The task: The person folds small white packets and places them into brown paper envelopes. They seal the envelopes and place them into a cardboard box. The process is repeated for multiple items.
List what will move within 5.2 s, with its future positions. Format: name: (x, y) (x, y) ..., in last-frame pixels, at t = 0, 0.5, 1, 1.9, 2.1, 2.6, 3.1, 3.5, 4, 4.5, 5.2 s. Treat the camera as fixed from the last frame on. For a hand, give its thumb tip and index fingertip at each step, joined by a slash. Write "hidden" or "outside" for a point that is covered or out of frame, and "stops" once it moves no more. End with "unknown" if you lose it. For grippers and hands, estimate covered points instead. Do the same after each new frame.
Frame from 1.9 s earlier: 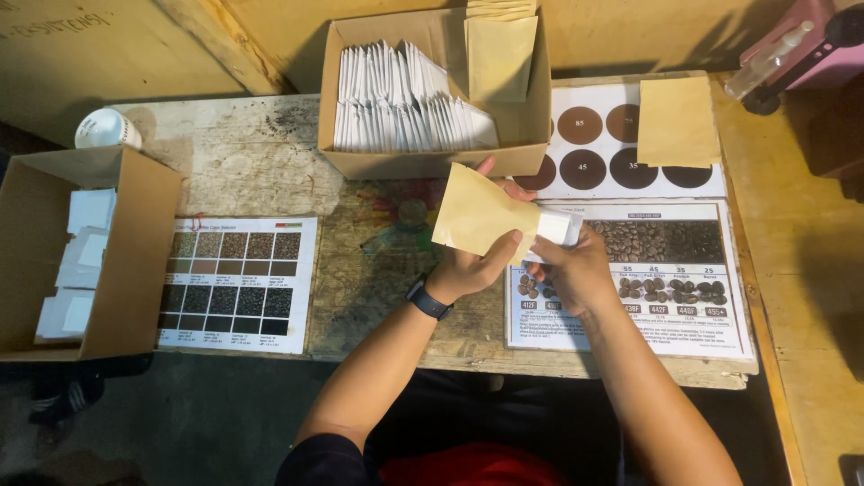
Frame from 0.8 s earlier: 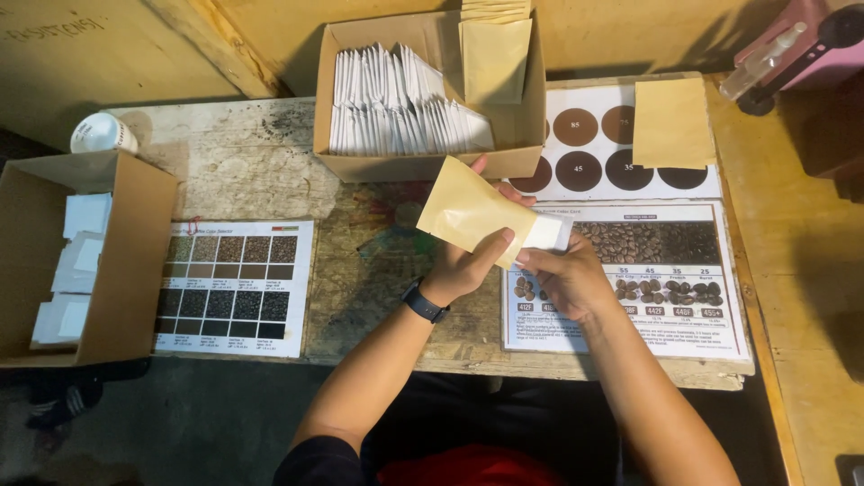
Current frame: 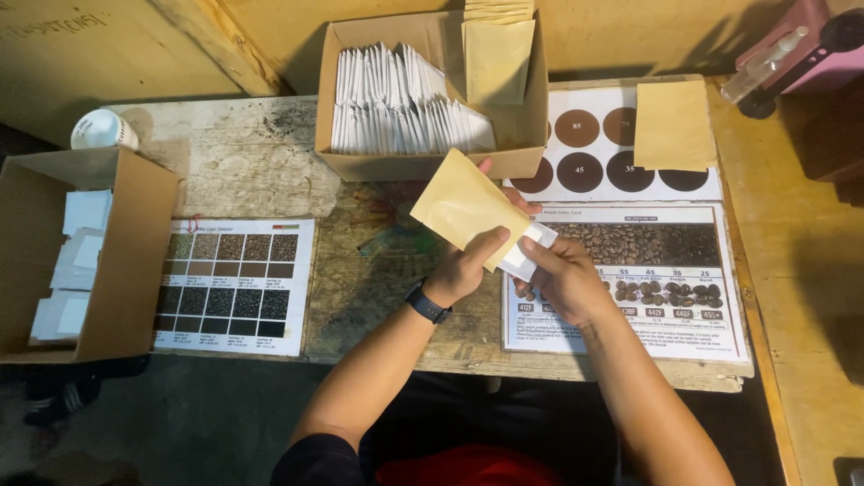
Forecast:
brown paper envelope: (470, 209) (477, 206) (474, 213) (501, 229) (505, 230) (513, 233) (519, 223) (504, 198) (535, 211) (540, 207) (544, 240)
left hand: (508, 233)/(487, 162) (515, 237)/(530, 205) (488, 220)/(491, 157) (517, 241)/(533, 177) (517, 240)/(537, 177) (531, 255)/(559, 211) (521, 241)/(526, 203) (516, 219)/(503, 192) (518, 214)/(508, 202) (528, 225)/(523, 209) (525, 252)/(519, 264)
right hand: (527, 246)/(509, 253) (520, 257)/(509, 246) (517, 264)/(506, 257) (515, 257)/(510, 259) (519, 249)/(514, 255) (527, 238)/(515, 241) (523, 249)/(521, 250) (560, 235)/(539, 221) (565, 214)/(564, 212) (548, 220)/(548, 217) (550, 214)/(533, 226)

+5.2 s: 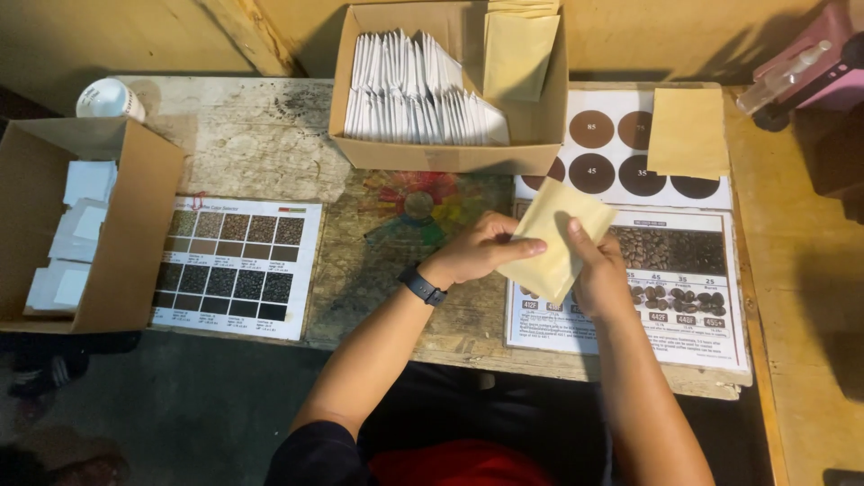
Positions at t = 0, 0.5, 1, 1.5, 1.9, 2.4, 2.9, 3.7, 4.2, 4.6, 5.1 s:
brown paper envelope: (556, 239) (534, 226) (540, 213) (559, 199) (560, 201) (562, 200) stops
left hand: (537, 250)/(529, 261) (524, 211)/(521, 229) (532, 200)/(526, 234) (533, 223)/(529, 239) (537, 223)/(535, 239) (534, 222)/(535, 235) (538, 222)/(537, 234) (533, 221)/(535, 228) stops
right hand: (565, 212)/(546, 224) (529, 248)/(524, 276) (532, 248)/(535, 286) (543, 232)/(545, 271) (541, 235)/(545, 273) (539, 236)/(543, 273) (533, 237)/(541, 275) (529, 243)/(537, 277) (527, 241)/(535, 276) (538, 234)/(538, 265) (530, 235)/(537, 269)

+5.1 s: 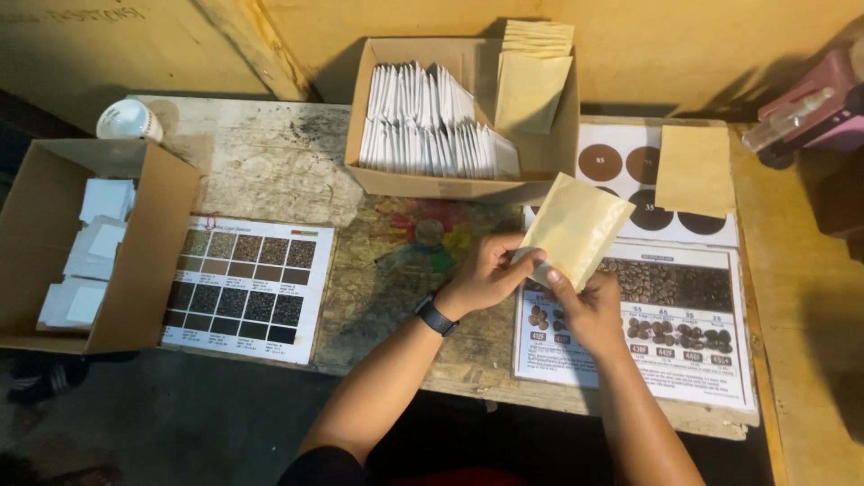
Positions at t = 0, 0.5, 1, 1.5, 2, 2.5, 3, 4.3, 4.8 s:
brown paper envelope: (574, 231) (575, 233) (582, 250) (589, 251) (540, 80) (525, 86) (521, 93) (534, 98) (534, 98)
small white packet: hidden hidden hidden hidden hidden hidden hidden (535, 135) (574, 263)
left hand: (541, 253)/(543, 265) (539, 253)/(535, 267) (538, 262)/(541, 276) (543, 267)/(514, 281) (544, 256)/(547, 256) (544, 258)/(544, 261) (543, 257)/(547, 257) (539, 249)/(542, 245) (556, 268)/(553, 252)
right hand: (543, 270)/(549, 303) (541, 271)/(551, 304) (591, 260)/(580, 264) (607, 260)/(609, 258) (565, 79)/(589, 92) (545, 98)/(568, 49) (510, 112)/(517, 97) (550, 118)/(548, 106) (575, 252)/(577, 240)

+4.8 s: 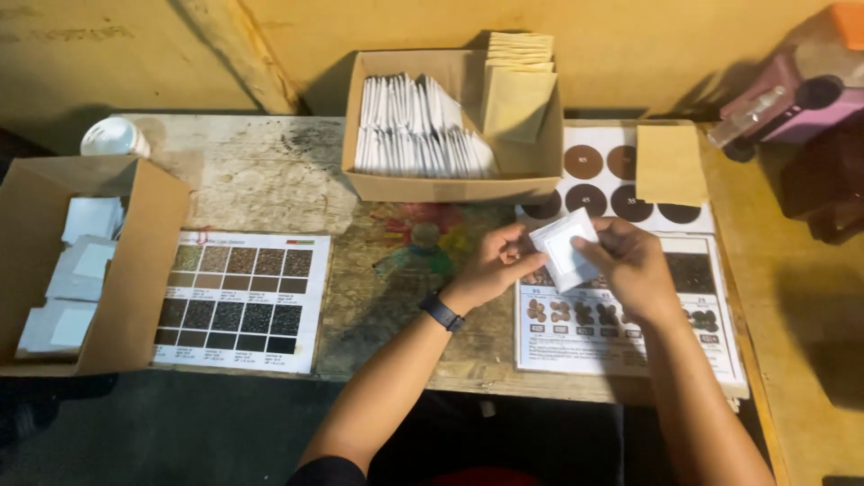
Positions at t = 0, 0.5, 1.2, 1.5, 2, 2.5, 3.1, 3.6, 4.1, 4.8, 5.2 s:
small white packet: (567, 250) (570, 263) (541, 246) (542, 250) (539, 240) (540, 240) (560, 228) (566, 223) (554, 234) (536, 240) (558, 231)
left hand: (550, 256)/(546, 241) (543, 256)/(543, 249) (531, 237)/(521, 231) (538, 235)/(535, 233) (536, 233)/(533, 229) (524, 223)/(523, 226) (536, 237)/(528, 237) (535, 238)/(526, 237) (536, 236)/(527, 230) (531, 238)/(523, 226) (544, 244)/(533, 231)
right hand: (567, 239)/(568, 229) (573, 267)/(574, 251) (544, 248)/(543, 252) (528, 261)/(528, 256) (524, 255)/(525, 251) (526, 254)/(525, 253) (544, 243)/(540, 240) (553, 236)/(548, 235) (536, 246)/(536, 245) (525, 258)/(527, 261) (559, 227)/(556, 226)

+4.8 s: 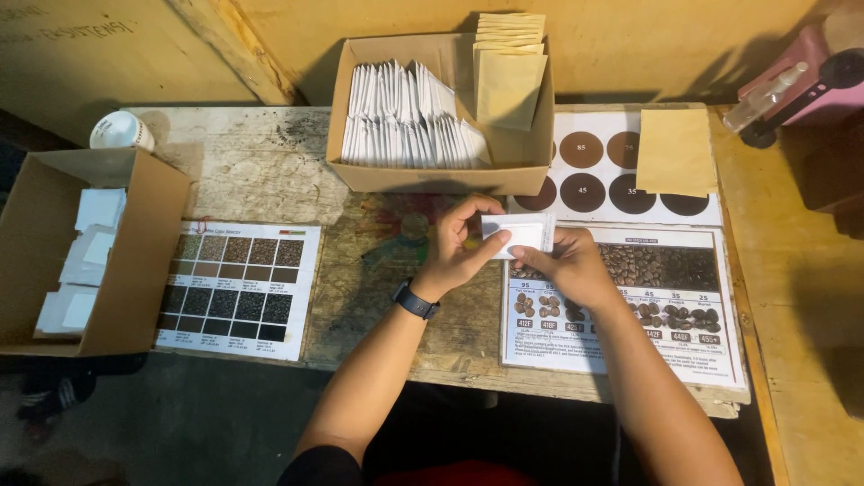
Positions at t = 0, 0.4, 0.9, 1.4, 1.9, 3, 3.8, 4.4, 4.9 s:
small white packet: (517, 235) (540, 226) (521, 236) (515, 241) (527, 240) (551, 219) (551, 222) (533, 220) (545, 246)
left hand: (509, 233)/(501, 220) (524, 239)/(514, 226) (510, 230)/(504, 227) (513, 236)/(509, 222) (517, 237)/(508, 242) (521, 238)/(514, 223) (516, 236)/(509, 228) (513, 226)/(503, 218) (526, 247)/(519, 240)
right hand: (507, 253)/(509, 256) (541, 222)/(539, 221) (516, 236)/(514, 237) (507, 237)/(520, 252) (525, 243)/(526, 226) (568, 208)/(567, 202) (550, 218)/(546, 211) (536, 223)/(536, 231) (534, 248)/(541, 246)

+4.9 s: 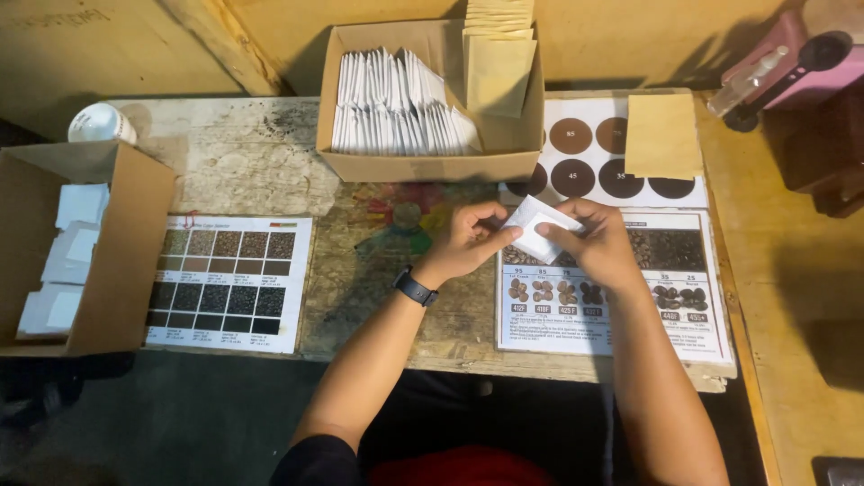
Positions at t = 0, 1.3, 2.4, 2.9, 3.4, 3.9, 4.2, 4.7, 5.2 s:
small white packet: (541, 228) (537, 254) (534, 225) (542, 217) (559, 246) (555, 280) (552, 279) (562, 281) (562, 281)
brown paper envelope: (661, 136) (661, 136) (661, 136) (661, 136) (661, 136) (661, 136) (661, 136) (659, 135) (694, 106)
left hand: (523, 230)/(515, 224) (522, 234)/(494, 261) (531, 228)/(507, 254) (538, 247)/(502, 267) (539, 251)/(523, 261) (538, 253)/(537, 255) (536, 254)/(539, 256) (531, 239)/(526, 243) (529, 237)/(526, 241)
right hand: (530, 230)/(537, 229) (540, 226)/(547, 254) (530, 213)/(531, 249) (530, 223)/(535, 250) (556, 262)/(564, 276) (558, 256)/(559, 279) (561, 249)/(561, 253) (663, 189)/(654, 149) (703, 149)/(696, 149)

